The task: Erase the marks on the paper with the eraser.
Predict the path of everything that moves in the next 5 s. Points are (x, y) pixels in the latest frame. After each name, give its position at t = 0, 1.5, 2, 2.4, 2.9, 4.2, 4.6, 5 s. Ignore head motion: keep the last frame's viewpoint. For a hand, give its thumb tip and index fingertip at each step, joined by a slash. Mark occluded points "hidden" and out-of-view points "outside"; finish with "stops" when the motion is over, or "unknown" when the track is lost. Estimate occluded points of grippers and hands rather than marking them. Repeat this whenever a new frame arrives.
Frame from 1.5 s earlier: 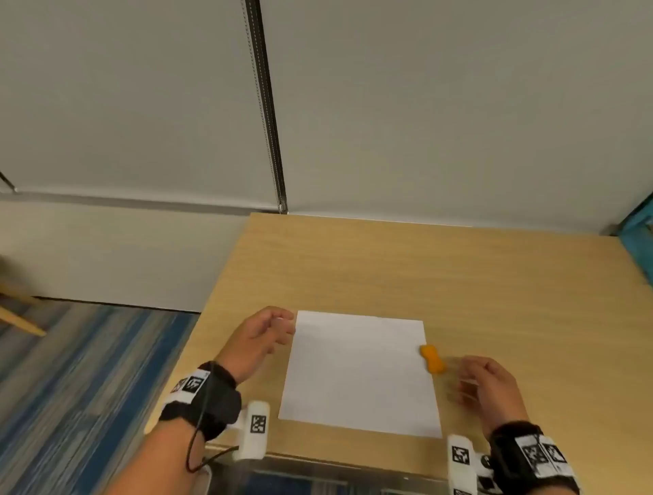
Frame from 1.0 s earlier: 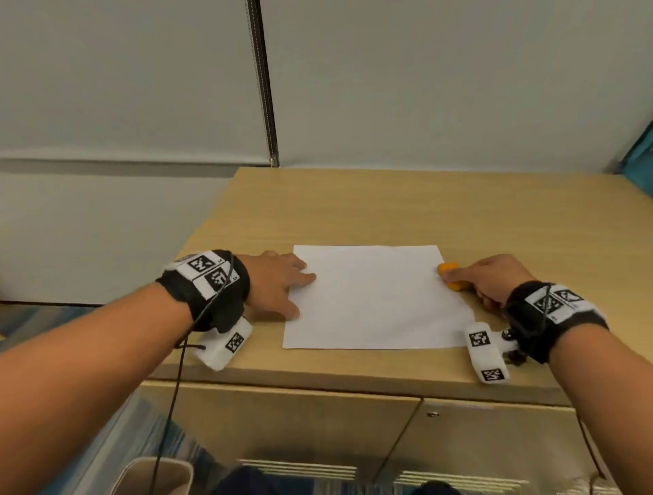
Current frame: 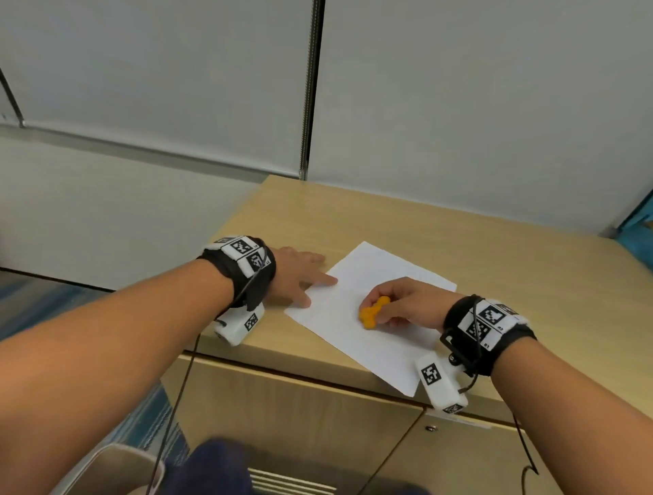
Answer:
white sheet of paper: (375, 311) (363, 285) stops
orange bone-shaped eraser: (373, 311) (336, 302) (344, 303) (345, 311) (345, 308) (352, 297) (348, 311) (363, 299)
left hand: (311, 299)/(334, 276) (323, 328)/(335, 280) (330, 331)/(353, 285) stops
right hand: (371, 320)/(364, 314) (331, 299)/(356, 304) (337, 305)/(359, 308) (339, 312)/(364, 315) (345, 306)/(365, 311) (347, 298)/(368, 302) (348, 310)/(371, 310) (357, 301)/(380, 305)

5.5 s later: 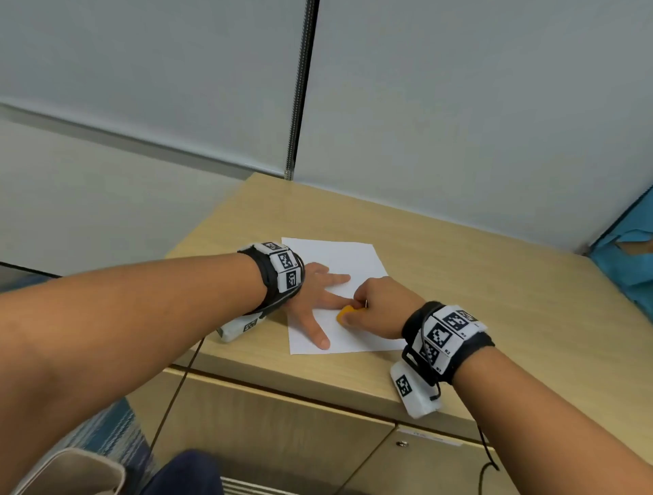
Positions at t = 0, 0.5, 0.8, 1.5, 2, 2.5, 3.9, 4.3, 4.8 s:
white sheet of paper: (340, 296) (340, 295) (340, 294) (341, 294) (340, 294) (344, 296) (357, 304) stops
orange bone-shaped eraser: (347, 313) (350, 316) (345, 327) (346, 327) (358, 307) (381, 304) (347, 308) (338, 304) (337, 299)
left hand: (327, 344)/(358, 299) (328, 354)/(359, 297) (329, 354)/(360, 296) (329, 352)/(359, 297) (327, 354)/(359, 293) (321, 351)/(363, 295) (310, 342)/(350, 292) (315, 337)/(352, 292) (314, 337)/(351, 286)
right hand: (344, 314)/(367, 318) (346, 315)/(358, 313) (342, 326)/(356, 323) (339, 327)/(351, 322) (354, 305)/(368, 305) (373, 302)/(383, 301) (338, 312)/(339, 305) (331, 310)/(334, 301) (328, 305)/(336, 299)

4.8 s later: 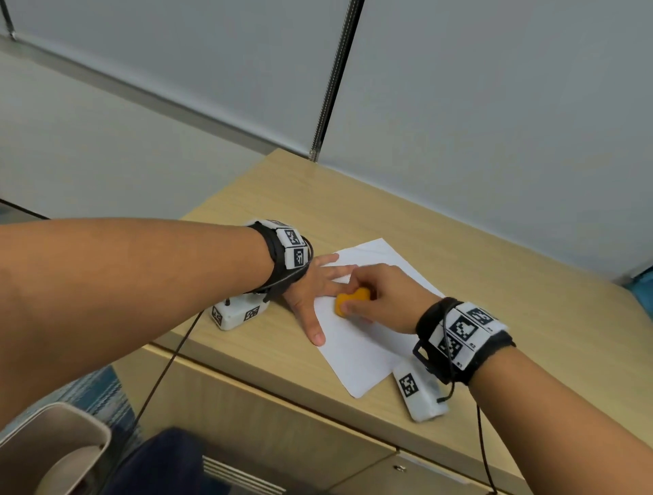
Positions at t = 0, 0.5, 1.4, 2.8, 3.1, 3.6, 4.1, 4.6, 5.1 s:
orange bone-shaped eraser: (351, 301) (348, 327) (351, 329) (369, 348) (361, 344) (368, 339) (361, 326) (370, 347) (375, 354)
right hand: (340, 306)/(349, 300) (341, 334)/(345, 323) (339, 336)/(347, 330) (360, 358)/(362, 349) (351, 354)/(354, 347) (360, 348)/(362, 339) (350, 336)/(359, 330) (360, 360)/(366, 349) (365, 365)/(369, 354)

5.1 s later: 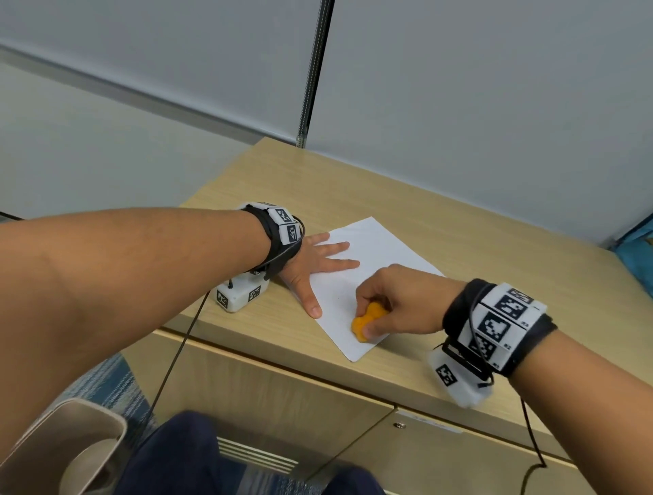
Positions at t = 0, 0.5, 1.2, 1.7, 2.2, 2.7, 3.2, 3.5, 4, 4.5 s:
white sheet of paper: (362, 284) (362, 283) (355, 284) (345, 286) (353, 285) (352, 286) (342, 284) (348, 287) (337, 291) (334, 293)
orange bone-shaped eraser: (368, 320) (366, 316) (386, 278) (402, 271) (382, 261) (383, 269) (373, 293) (386, 300) (394, 308) (403, 307)
left hand: (312, 316)/(356, 259) (312, 317)/(355, 259) (323, 323)/(348, 258) (291, 268)/(322, 241) (319, 289)/(330, 256) (319, 297)/(343, 274) (334, 323)/(362, 283) (357, 330)/(385, 284) (369, 331)/(390, 285) (365, 344)/(398, 292)
right hand: (360, 331)/(363, 321) (355, 321)/(361, 313) (376, 279)/(383, 280) (395, 273)/(398, 269) (377, 269)/(385, 258) (381, 276)/(374, 266) (367, 297)/(367, 292) (380, 301)/(384, 299) (387, 310)/(392, 306) (396, 309)/(399, 308)

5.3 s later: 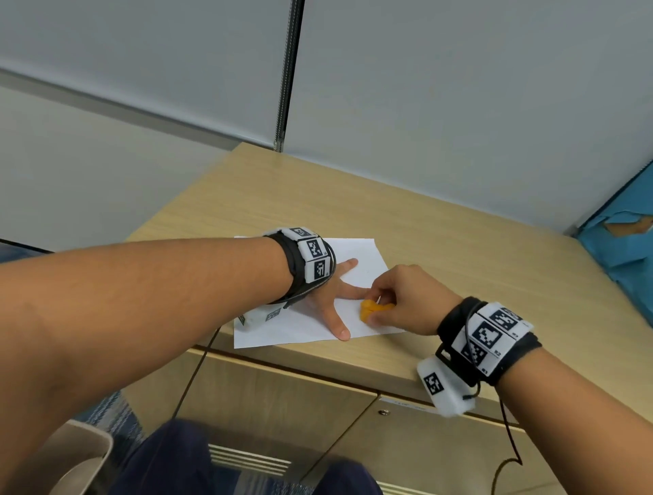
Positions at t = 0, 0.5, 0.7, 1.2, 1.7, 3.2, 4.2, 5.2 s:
orange bone-shaped eraser: (373, 309) (377, 300) (367, 310) (364, 302) (373, 295) (363, 285) (352, 291) (353, 291)
left hand: (346, 335)/(375, 287) (334, 325)/(372, 284) (333, 326)/(369, 282) (332, 328)/(366, 282) (332, 328)/(367, 281) (331, 328)/(364, 272) (331, 326)/(360, 266) (330, 325)/(355, 262)
right hand: (369, 313)/(374, 310) (371, 305)/(374, 301) (362, 315)/(368, 311) (360, 304)/(367, 305) (367, 299)/(373, 298) (359, 291)/(369, 288) (347, 302)/(350, 294) (347, 301)/(354, 294)

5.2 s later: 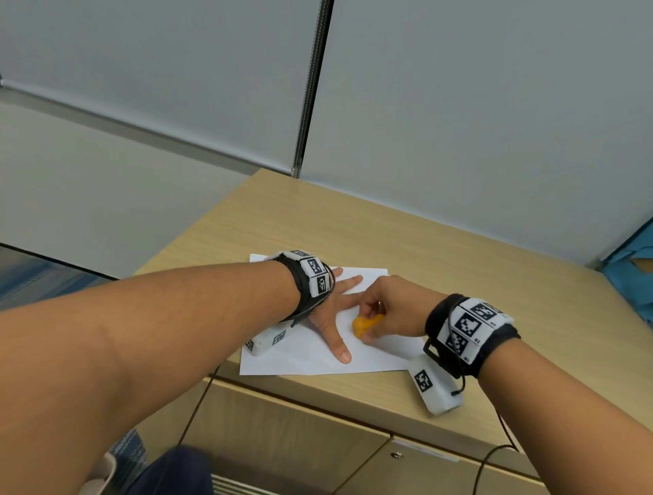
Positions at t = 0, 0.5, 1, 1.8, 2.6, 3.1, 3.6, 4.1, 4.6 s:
white sheet of paper: (326, 316) (320, 322) (311, 325) (314, 327) (319, 337) (313, 330) stops
orange bone-shaped eraser: (366, 324) (394, 285) (347, 322) (346, 322) (379, 333) (345, 323) (344, 317) (347, 298) (346, 308)
left hand: (342, 358)/(369, 292) (325, 361)/(368, 297) (328, 357)/(356, 293) (328, 356)/(356, 290) (308, 340)/(350, 285) (324, 352)/(354, 290) stops
right hand: (360, 333)/(367, 327) (384, 287)/(398, 290) (341, 328)/(354, 327) (344, 328)/(358, 331) (374, 333)/(381, 331) (337, 326)/(344, 325) (337, 323)/(350, 322) (345, 301)/(359, 304) (342, 312)/(357, 312)

